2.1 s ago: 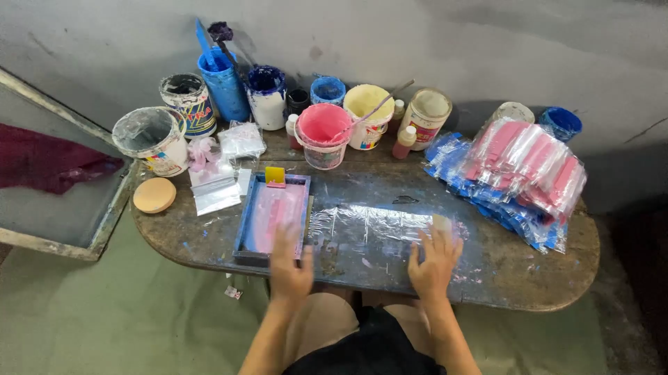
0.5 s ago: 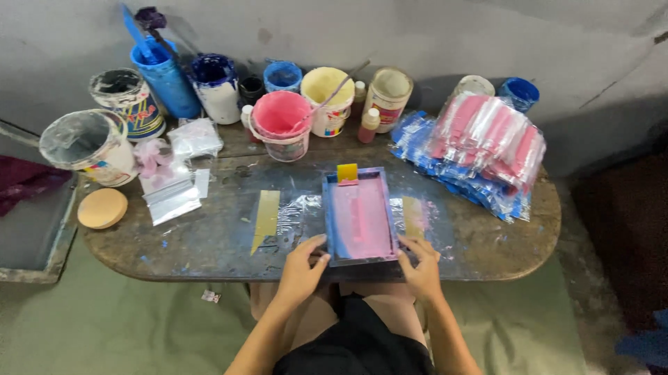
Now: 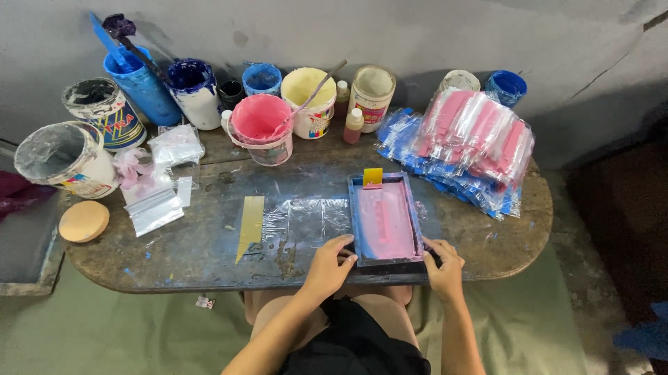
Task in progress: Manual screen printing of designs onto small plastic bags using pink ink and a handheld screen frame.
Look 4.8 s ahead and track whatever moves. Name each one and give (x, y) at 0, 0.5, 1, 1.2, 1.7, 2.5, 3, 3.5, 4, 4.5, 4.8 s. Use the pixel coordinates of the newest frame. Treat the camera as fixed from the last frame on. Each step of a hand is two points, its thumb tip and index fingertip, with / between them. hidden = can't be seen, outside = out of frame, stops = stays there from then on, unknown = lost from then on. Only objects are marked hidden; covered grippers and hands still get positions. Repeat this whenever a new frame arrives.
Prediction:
small yellow squeegee: (373, 178) (379, 177) (387, 177) (386, 177) (383, 175) (376, 176) stops
bucket of pink ink: (262, 128) (262, 128) (262, 128) (262, 128) (262, 128) (262, 128) (262, 128) (267, 131) (265, 130) (269, 138) (278, 136)
long ink-stained stirring stick: (309, 99) (309, 99) (309, 99) (309, 99) (309, 99) (309, 99) (309, 99) (307, 109) (305, 112) (312, 125) (323, 138)
left hand: (354, 254)/(354, 236) (359, 254)/(358, 236) (367, 254)/(365, 234) (367, 255)/(367, 234) (364, 254)/(363, 235) (356, 254)/(355, 233) (345, 241)/(338, 220) (300, 158)/(245, 148) (295, 150)/(241, 148) (299, 159)/(242, 146) (299, 170)/(262, 140)
right hand: (424, 254)/(420, 239) (429, 256)/(425, 240) (436, 257)/(432, 241) (436, 257)/(433, 241) (433, 255)/(430, 240) (423, 253)/(421, 238) (431, 247)/(436, 229) (322, 164)/(325, 140) (328, 111)/(341, 90) (322, 123)/(332, 100) (334, 130)/(327, 128)

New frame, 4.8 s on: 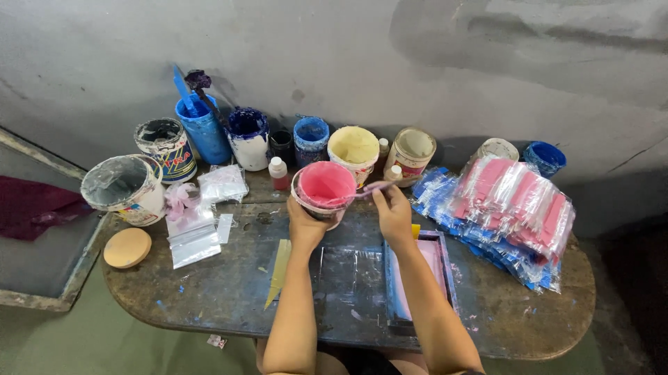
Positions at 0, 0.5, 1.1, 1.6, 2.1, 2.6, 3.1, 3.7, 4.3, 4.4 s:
bucket of pink ink: (324, 190) (336, 194) (357, 207) (366, 216) (370, 217) (371, 212) (373, 210) stops
long ink-stained stirring stick: (363, 193) (395, 218) (402, 243) (402, 243) (413, 243) (438, 237) (475, 244) (504, 290) (499, 293) (498, 291)
left hand: (339, 223)/(306, 190) (355, 222)/(323, 184) (355, 231)/(346, 205) (365, 236)/(350, 196) (371, 236)/(356, 196) (375, 234)/(353, 193) (374, 232)/(351, 191) (377, 232)/(355, 185) (378, 227)/(355, 184) (380, 226)/(354, 183)
right hand: (375, 187)/(369, 185) (405, 224)/(403, 219) (417, 246)/(411, 247) (407, 248)/(399, 246) (426, 246)/(417, 247) (478, 249)/(471, 249) (527, 266)/(521, 266) (550, 301)/(543, 303) (538, 298)/(531, 300) (537, 298)/(530, 301)

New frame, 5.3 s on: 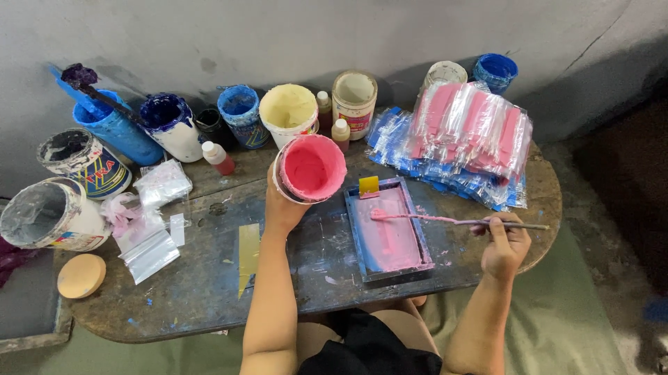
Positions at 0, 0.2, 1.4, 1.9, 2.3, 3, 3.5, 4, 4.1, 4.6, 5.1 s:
small yellow squeegee: (368, 186) (368, 186) (368, 186) (368, 186) (368, 186) (368, 186) (368, 186) (367, 185) (368, 189) (375, 192) (371, 201)
bucket of pink ink: (310, 169) (310, 169) (311, 168) (310, 169) (311, 169) (315, 167) (244, 162) stops
long ink-stained stirring stick: (460, 222) (467, 222) (466, 220) (469, 221) (477, 224) (379, 189) (290, 152) (286, 146) stops
left hand: (328, 189)/(287, 149) (330, 188)/(287, 148) (329, 189)/(286, 148) (330, 188)/(287, 148) (327, 190)/(290, 148) (322, 191)/(286, 154) (271, 185)/(221, 161) (268, 210)/(212, 201) (284, 221)/(241, 203) (369, 274)/(352, 215) (371, 284)/(354, 222)
right hand: (493, 218)/(486, 223) (506, 218)/(498, 223) (503, 217)/(494, 221) (505, 217)/(497, 223) (521, 225)/(516, 227) (391, 186)/(386, 188) (389, 186)/(382, 177) (374, 184)/(365, 177) (376, 186)/(369, 181) (381, 191)/(378, 192) (376, 200)/(371, 199)

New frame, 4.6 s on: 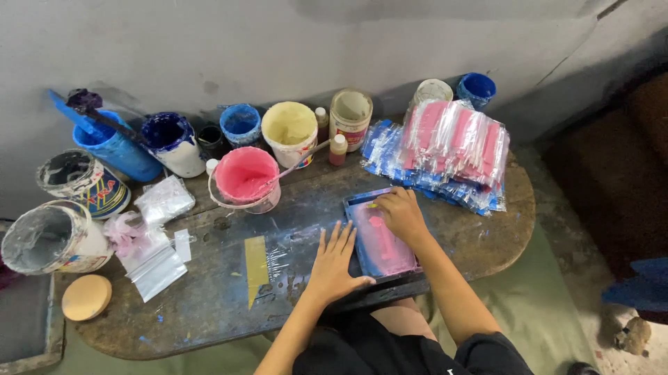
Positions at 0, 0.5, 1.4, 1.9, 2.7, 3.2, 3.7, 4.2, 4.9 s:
small yellow squeegee: (374, 205) (370, 213) (391, 256) (384, 210) (381, 223) (381, 232) (388, 234) (369, 197) (375, 197)
left hand: (376, 285)/(357, 231) (377, 294)/(358, 236) (375, 291)/(359, 237) (375, 291)/(359, 237) (376, 290)/(358, 237) (375, 290)/(358, 236) (375, 289)/(359, 238) (376, 291)/(358, 238) (294, 214)/(274, 197)
right hand: (379, 204)/(377, 205) (375, 213)/(370, 212) (399, 255)/(394, 258) (393, 207)/(388, 210) (388, 226)/(383, 225) (388, 231)/(383, 235) (399, 233)/(391, 231) (371, 194)/(367, 189) (411, 256)/(404, 249)

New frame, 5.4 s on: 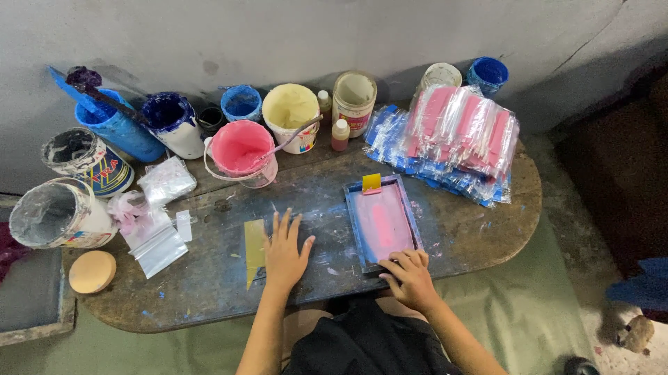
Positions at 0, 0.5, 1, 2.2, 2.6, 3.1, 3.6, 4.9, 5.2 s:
small blue screen printing frame: (383, 224) (384, 223) (386, 222) (367, 226) (349, 228) stops
small yellow squeegee: (371, 183) (371, 183) (373, 181) (352, 185) (336, 187) (341, 188) (341, 188) (350, 252) (354, 226)
left hand: (312, 237)/(300, 217) (307, 241)/(291, 217) (306, 242)/(291, 218) (292, 242)/(286, 227) (317, 253)/(310, 235) (333, 256)/(322, 237) (334, 259)/(319, 236) (332, 257)/(319, 225) (332, 258)/(319, 225)
right hand: (382, 273)/(380, 264) (386, 268)/(383, 262) (391, 266)/(387, 264) (370, 273)/(363, 270) (349, 272)/(345, 271) (352, 272)/(348, 268) (351, 277)/(351, 262) (365, 255)/(357, 251) (366, 225)/(361, 224)

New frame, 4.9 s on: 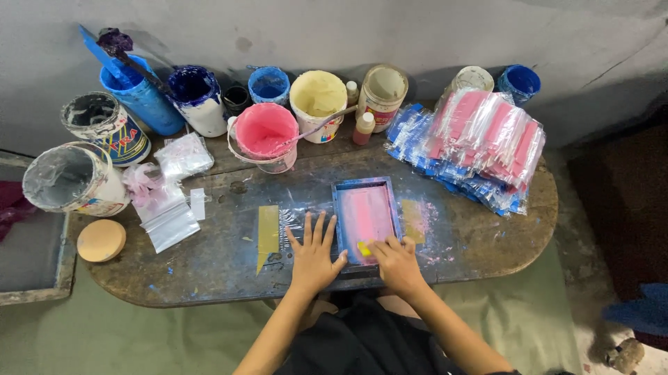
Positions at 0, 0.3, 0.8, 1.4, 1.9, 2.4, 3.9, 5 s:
small yellow squeegee: (364, 249) (371, 223) (371, 225) (355, 189) (364, 252) (370, 190) (361, 186) (363, 184)
left hand: (346, 252)/(335, 218) (345, 253)/(335, 218) (346, 252)/(334, 218) (345, 252)/(334, 219) (345, 253)/(335, 218) (345, 253)/(335, 219) (345, 253)/(335, 219) (335, 233)/(332, 209)
right hand: (377, 253)/(369, 248) (382, 224)/(376, 222) (384, 232)/(376, 226) (367, 187)/(361, 189) (380, 254)/(370, 252) (379, 190)/(375, 189) (373, 188)/(370, 179) (359, 271)/(357, 263)

